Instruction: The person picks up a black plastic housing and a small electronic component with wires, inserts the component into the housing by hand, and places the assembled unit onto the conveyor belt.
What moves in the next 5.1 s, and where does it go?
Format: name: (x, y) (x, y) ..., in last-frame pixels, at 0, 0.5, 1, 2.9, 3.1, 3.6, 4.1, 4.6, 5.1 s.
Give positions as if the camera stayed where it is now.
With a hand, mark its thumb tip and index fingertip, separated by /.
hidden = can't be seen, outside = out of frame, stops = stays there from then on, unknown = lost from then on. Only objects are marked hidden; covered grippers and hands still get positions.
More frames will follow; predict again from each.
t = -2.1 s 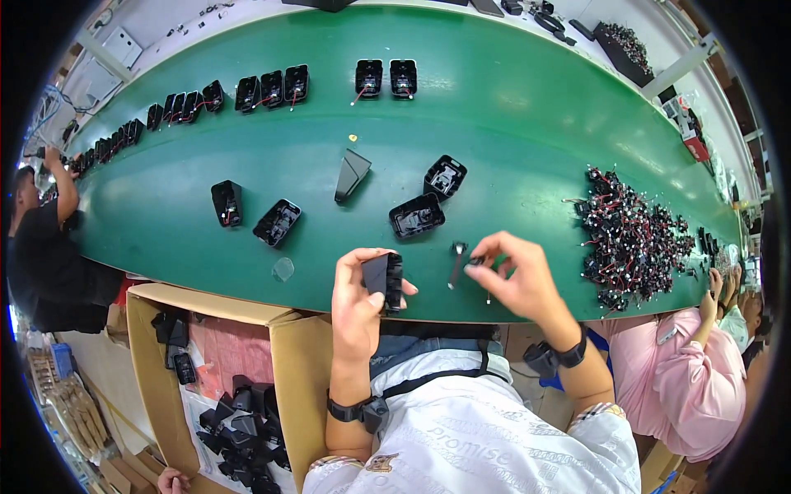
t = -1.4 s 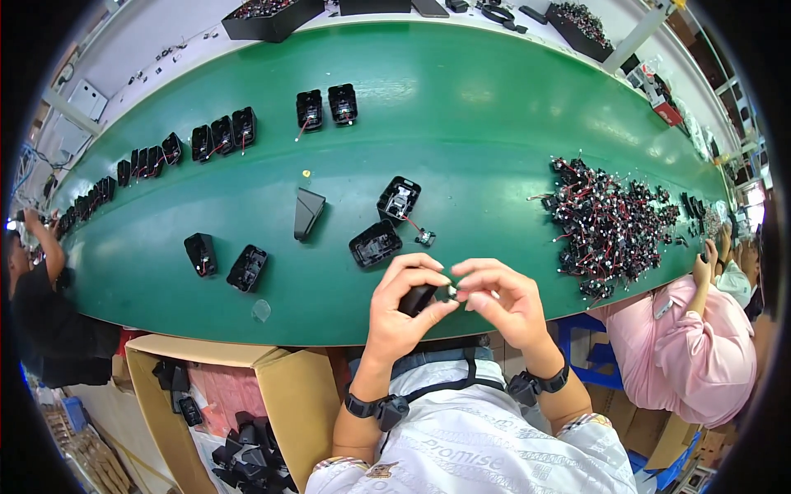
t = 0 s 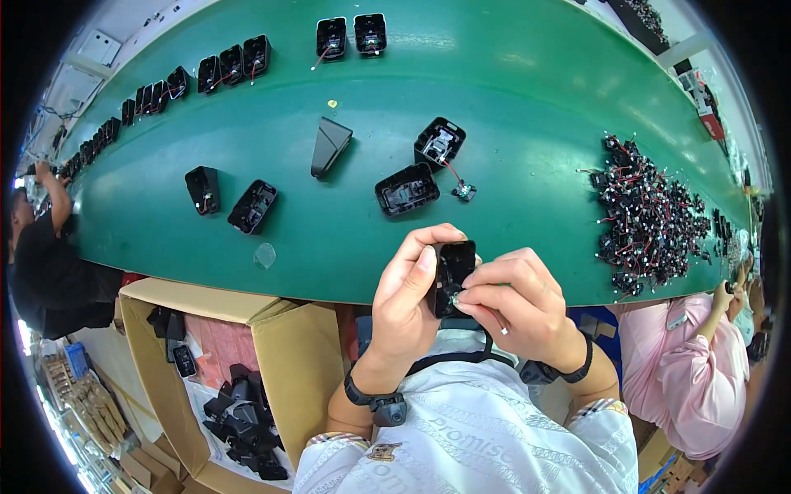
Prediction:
black plastic housing: (454, 278) (450, 273) (437, 257) (387, 24) (356, 26) stops
black plastic housing: hidden hidden hidden hidden hidden (214, 382) (240, 302) (466, 194) (476, 220)
small wired circuit board: (456, 299) (454, 290) (435, 274) hidden hidden hidden hidden hidden hidden
small wired circuit board: (463, 191) (463, 191) (463, 191) (463, 191) (463, 191) (463, 191) (465, 191) (485, 199) (475, 245)
left hand: (428, 251)/(456, 238) (438, 258)/(460, 239) (407, 230)/(432, 212) (303, 342)/(285, 330) (268, 432)/(247, 419) (226, 389)/(201, 364) (267, 321)/(244, 263) (477, 235)/(478, 159) (494, 257)/(473, 151)
right hand: (462, 303)/(468, 298) (461, 299)/(462, 292) (458, 295)/(446, 273) (388, 45)/(386, 33) (411, 19)/(398, 3) (597, 220)/(600, 198) (477, 203)/(481, 186) (484, 203)/(477, 187) (497, 207)/(493, 195)

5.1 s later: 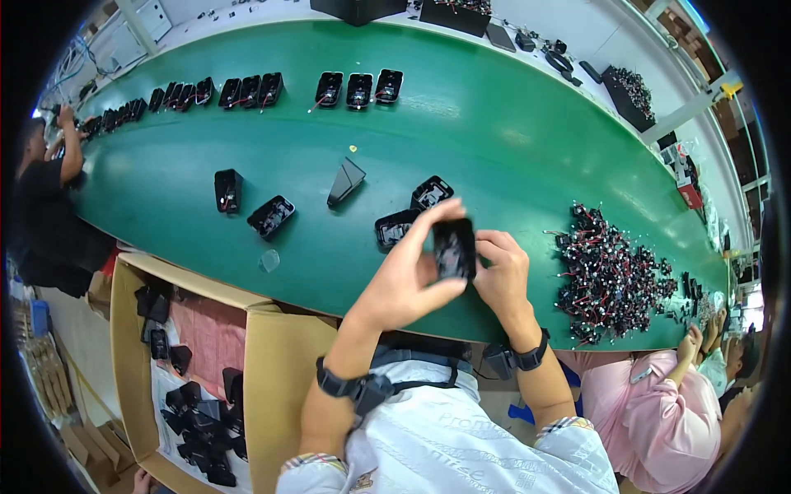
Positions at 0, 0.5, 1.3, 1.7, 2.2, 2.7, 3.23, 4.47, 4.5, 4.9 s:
black plastic housing: (454, 249) (420, 300) (426, 300) (427, 293) (348, 216) (397, 96) (381, 90) stops
small wired circuit board: (451, 276) (430, 324) (426, 309) (423, 304) hidden hidden hidden hidden hidden hidden
tangled bunch of wired components: hidden hidden hidden hidden hidden hidden (565, 246) (516, 243) (515, 243) (570, 250)
left hand: (465, 284)/(458, 202) (439, 355)/(429, 266) (453, 350)/(436, 272) (446, 359)/(430, 261) (410, 253)/(370, 180) (217, 426)/(188, 407) (236, 384)/(227, 367) (466, 248)/(485, 221) (470, 252)/(488, 225) (475, 251)/(480, 222)
right hand: (472, 254)/(470, 244) (458, 333)/(450, 333) (440, 321)/(450, 329) (443, 335)/(432, 313) (415, 242)/(410, 222) (419, 109)/(414, 91) (560, 246)/(560, 224) (516, 266)/(527, 240) (525, 266)/(535, 242) (568, 273)/(570, 246)

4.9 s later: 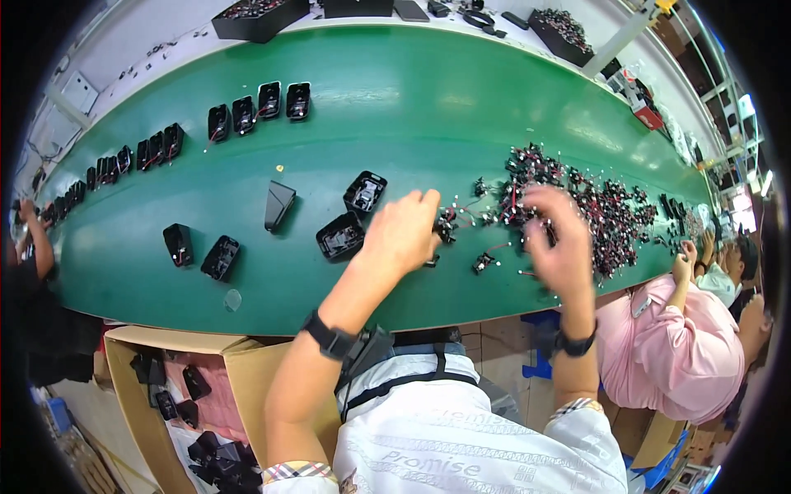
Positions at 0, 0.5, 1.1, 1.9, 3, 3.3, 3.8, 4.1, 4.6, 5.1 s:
black plastic housing: hidden (347, 318) (365, 304) (378, 301) (376, 299) (377, 295) (377, 291) (398, 293) (394, 285) (394, 192)
small wired circuit board: hidden (430, 245) (417, 297) (384, 320) (375, 313) (375, 307) (374, 300) (396, 305) (385, 293) hidden
tangled bunch of wired components: (524, 207) (487, 206) stops
left hand: (428, 234)/(424, 204) (342, 301)/(343, 281) (343, 282)/(379, 268) (347, 282)/(378, 268) (353, 284)/(378, 263) (356, 289)/(377, 260) (353, 281)/(379, 256) (378, 282)/(395, 257) (356, 272)/(391, 244) (293, 279)/(291, 267)
right hand: (530, 231)/(524, 203) (466, 262)/(463, 237) (423, 297)/(422, 286) (409, 328)/(395, 319) (393, 318)/(393, 311) (395, 317)/(390, 309) (397, 311)/(392, 302) (407, 309)/(406, 298) (401, 322)/(399, 291) (450, 210)/(393, 183)

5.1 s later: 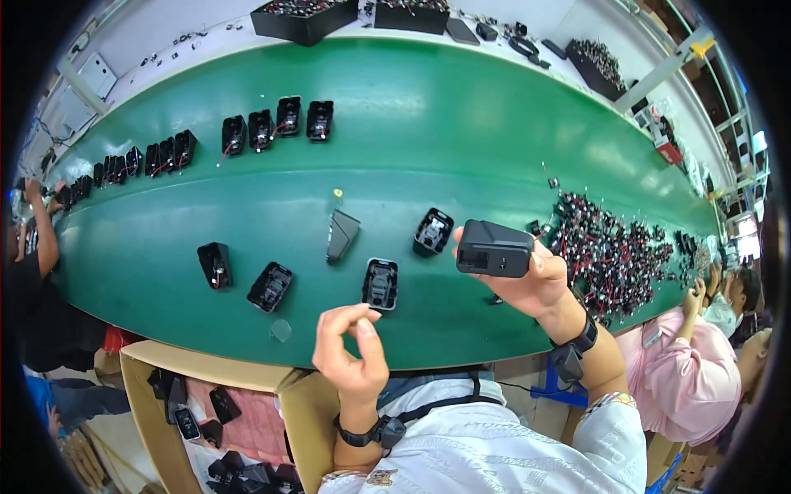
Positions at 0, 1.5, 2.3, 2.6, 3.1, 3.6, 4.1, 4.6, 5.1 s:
black plastic housing: (494, 249) (339, 119) stops
black plastic housing: (381, 284) (401, 310) (448, 331) (451, 337) (440, 374) (449, 376) (451, 367) (453, 358) (464, 312)
small wired circuit board: (497, 299) (500, 305) (476, 332) (472, 344) (466, 386) (461, 393) (459, 380) (448, 369) hidden
left hand: (363, 318)/(362, 306) (411, 316)/(393, 280) (456, 345)/(447, 293) (457, 362)/(442, 301) (428, 404)/(454, 339) (430, 387)/(452, 327) (426, 378)/(447, 321) (428, 366)/(445, 309) (440, 304)/(416, 242)
right hand: (536, 268)/(470, 225) (494, 311)/(497, 298) (480, 335)/(488, 334) (478, 348)/(484, 348) (474, 385)/(479, 386) (477, 393)/(477, 394) (468, 382)/(472, 388) (466, 386)/(462, 374) (469, 338)/(477, 303)

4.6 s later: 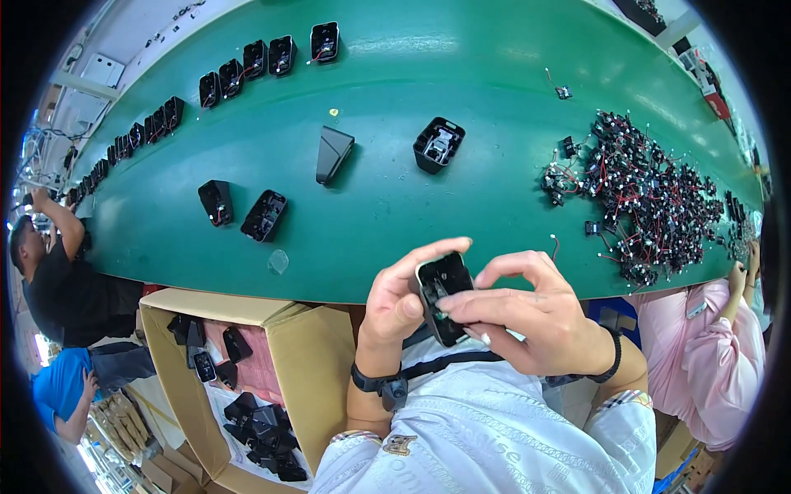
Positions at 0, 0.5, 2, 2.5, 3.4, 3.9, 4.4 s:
black plastic housing: (447, 298) (441, 236) (338, 47) stops
black plastic housing: (334, 153) (334, 153) (378, 197) (418, 274) (426, 302) (451, 294) (416, 30)
small wired circuit board: (562, 91) (562, 91) (510, 170) (418, 306) (431, 324) (441, 303) hidden
left hand: (417, 305)/(454, 239) (431, 226)/(408, 155) (398, 225)/(367, 163) (455, 320)/(404, 223) (472, 350)/(420, 257) (490, 328)/(440, 278) (326, 224)/(271, 199)
right hand: (470, 336)/(461, 319) (474, 274)/(482, 228) (519, 168)/(519, 157) (439, 307)/(439, 300) (449, 322)/(450, 317) (462, 296)/(465, 247) (414, 39)/(414, 15)

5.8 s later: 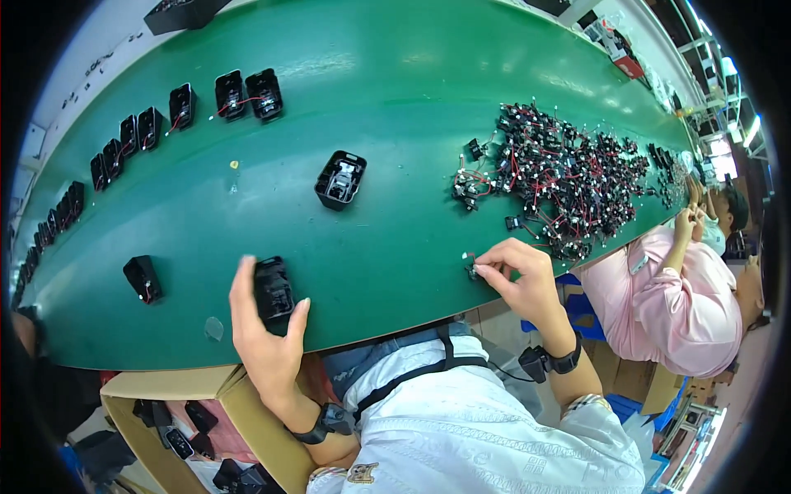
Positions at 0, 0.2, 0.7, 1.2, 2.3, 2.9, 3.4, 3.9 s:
black plastic housing: (273, 294) (299, 290) (323, 294) (382, 326) (371, 349) (385, 318) (284, 74) (277, 77)
small wired circuit board: (475, 270) (479, 272) (464, 264) (408, 330) (386, 360) (397, 329) hidden hidden
left hand: (302, 299)/(247, 260) (332, 296)/(279, 256) (350, 311)/(310, 257) (397, 333)/(383, 280) (338, 371)/(372, 286) (360, 323)/(375, 263) (165, 252)/(129, 256) (179, 236)/(151, 227)
right hand: (484, 270)/(484, 261) (484, 272)/(482, 266) (478, 271)/(470, 249) (419, 326)/(423, 317) (393, 363)/(401, 349) (410, 358)/(406, 327) (290, 95)/(295, 75) (318, 90)/(304, 62)

